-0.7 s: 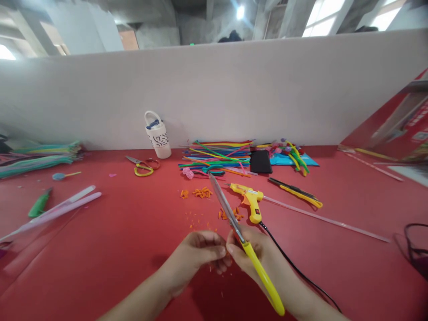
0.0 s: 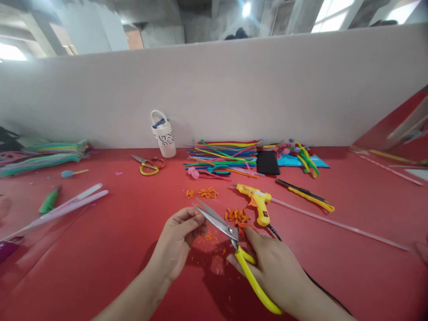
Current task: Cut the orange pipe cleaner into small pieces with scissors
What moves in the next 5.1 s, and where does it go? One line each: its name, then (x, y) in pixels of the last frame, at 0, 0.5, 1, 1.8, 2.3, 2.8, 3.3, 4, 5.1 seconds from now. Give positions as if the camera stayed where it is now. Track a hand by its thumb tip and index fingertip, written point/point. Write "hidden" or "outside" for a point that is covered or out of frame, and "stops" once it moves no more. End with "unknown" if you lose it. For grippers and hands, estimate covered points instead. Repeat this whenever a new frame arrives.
large scissors with yellow and red handles: (236, 241) (234, 244) (234, 244) (238, 242) (254, 233) (243, 243) (248, 237) (252, 203) (247, 221)
small orange pipe cleaner piece: (198, 210) (196, 207) (195, 208) (193, 206) (230, 243) (231, 244) (233, 248) hidden hidden
left hand: (203, 217)/(200, 219) (198, 215)/(196, 220) (198, 215)/(196, 221) (196, 212)/(196, 215) (231, 248)/(227, 252) (226, 244)/(223, 244) (225, 253)/(229, 256) (212, 227)/(213, 233) (210, 216)/(213, 213)
right hand: (230, 253)/(248, 253) (229, 252)/(242, 252) (229, 251)/(244, 255) (231, 252)/(250, 257) (236, 241)/(241, 246) (238, 254)/(243, 254) (237, 247)/(247, 252) (259, 215)/(260, 216) (256, 232)/(257, 234)

